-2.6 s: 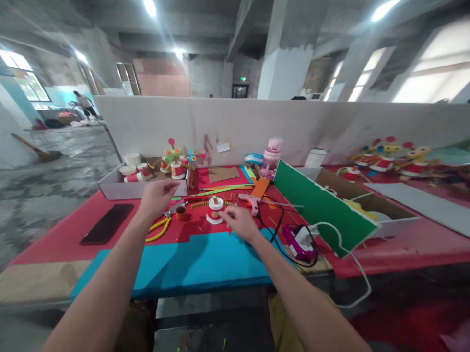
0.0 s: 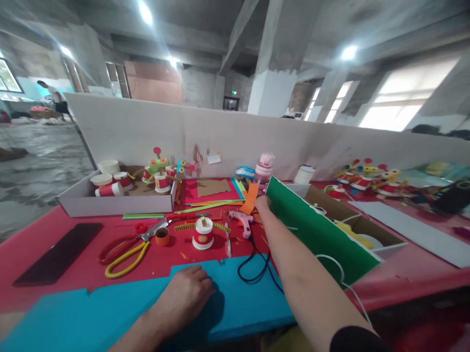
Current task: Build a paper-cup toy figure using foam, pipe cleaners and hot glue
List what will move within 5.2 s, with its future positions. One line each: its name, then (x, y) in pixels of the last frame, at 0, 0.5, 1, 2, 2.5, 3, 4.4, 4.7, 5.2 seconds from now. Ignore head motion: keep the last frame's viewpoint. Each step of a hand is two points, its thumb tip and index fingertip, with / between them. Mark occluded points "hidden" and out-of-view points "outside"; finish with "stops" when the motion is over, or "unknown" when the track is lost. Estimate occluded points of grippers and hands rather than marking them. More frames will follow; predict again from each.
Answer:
orange foam sheet: (250, 198) (247, 200) (255, 208) stops
light green straw: (197, 208) (197, 208) (190, 205) (174, 219) (196, 211) (185, 215) (135, 221) stops
left hand: (213, 287)/(205, 297) (213, 290)/(206, 297) (211, 293)/(205, 296) (194, 266)/(192, 269) (175, 218)/(181, 212) (162, 215)/(170, 210) (176, 214)/(178, 212) (191, 230)/(189, 213) (203, 237)/(202, 225)
right hand: (251, 194)/(255, 193) (237, 196)/(237, 193) (212, 205)/(211, 205) (215, 221)/(213, 228) (206, 243)/(211, 258) (199, 242)/(198, 249) (211, 229)/(208, 235) (214, 222)/(214, 218) (202, 236)/(204, 221)

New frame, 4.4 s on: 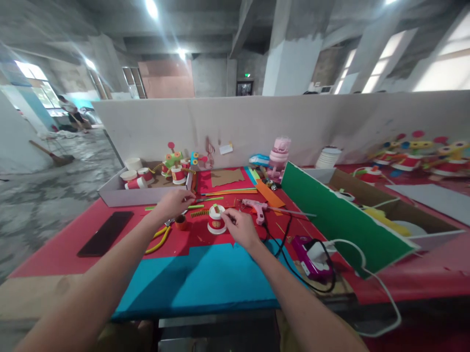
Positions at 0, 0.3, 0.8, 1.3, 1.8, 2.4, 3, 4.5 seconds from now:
left hand: (191, 202)/(193, 201) (205, 216)/(203, 201) (216, 222)/(216, 212) (215, 224)/(215, 213) (215, 226)/(215, 215) (214, 224)/(213, 217) (214, 225)/(213, 219) (215, 255)/(220, 251)
right hand: (223, 215)/(221, 221) (226, 209)/(226, 205) (216, 222)/(217, 208) (214, 223)/(216, 210) (213, 223)/(215, 211) (212, 220)/(213, 210) (213, 220)/(214, 209) (224, 248)/(224, 252)

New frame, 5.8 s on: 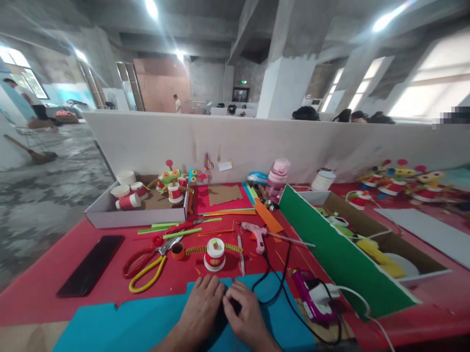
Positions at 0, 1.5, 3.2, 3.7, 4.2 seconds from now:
left hand: (221, 298)/(222, 297) (208, 204)/(210, 208) (214, 269)/(222, 269) (223, 281)/(230, 280) (195, 253)/(204, 247)
right hand: (227, 299)/(232, 311) (192, 300)/(203, 310) unknown

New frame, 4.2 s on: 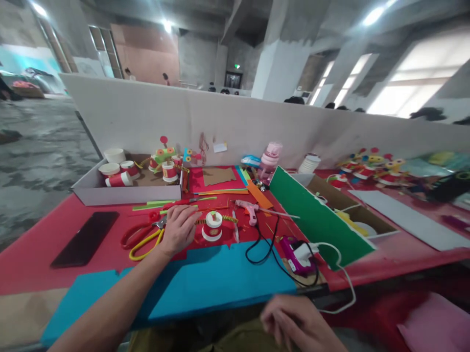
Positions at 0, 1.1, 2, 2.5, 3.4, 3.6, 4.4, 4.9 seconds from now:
left hand: (194, 222)/(203, 216) (211, 243)/(214, 249) (211, 244)/(212, 247) (205, 243)/(205, 246) (208, 287)/(210, 298) (214, 333)/(210, 347) unknown

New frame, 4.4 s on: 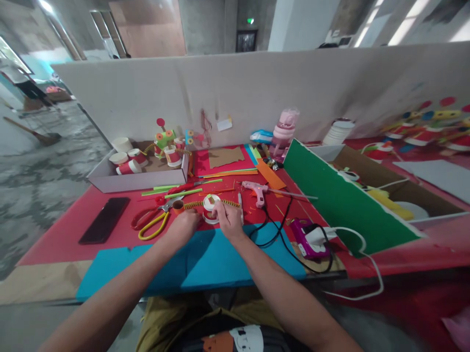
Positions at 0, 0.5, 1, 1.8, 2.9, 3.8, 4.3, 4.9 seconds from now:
flat brown cardboard piece: (225, 156) (225, 156) (225, 156) (225, 156) (225, 156) (228, 152) (211, 130) (218, 153)
right hand: (218, 202)/(213, 217) (220, 202)/(213, 216) (218, 203)/(213, 217) (218, 206)/(212, 220) (232, 176)/(227, 185) (217, 192)/(218, 198) stops

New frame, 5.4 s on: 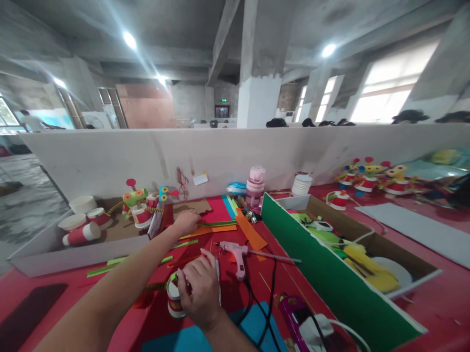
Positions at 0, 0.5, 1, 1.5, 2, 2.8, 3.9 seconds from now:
red and white paper-cup figure with coiled arms: (174, 294) (174, 294) (174, 294) (179, 294) (183, 242) stops
left hand: (196, 224)/(198, 223) (193, 224)/(193, 224) (196, 221)/(192, 224) (171, 316)/(196, 260) (180, 248)/(190, 220) (184, 247)/(196, 221) (170, 218)/(177, 210)
right hand: (182, 272)/(183, 283) (182, 271)/(183, 283) (185, 269)/(183, 279) (212, 252)/(205, 245) (215, 251)/(208, 245) (208, 253)/(200, 251) (189, 263)/(186, 271)

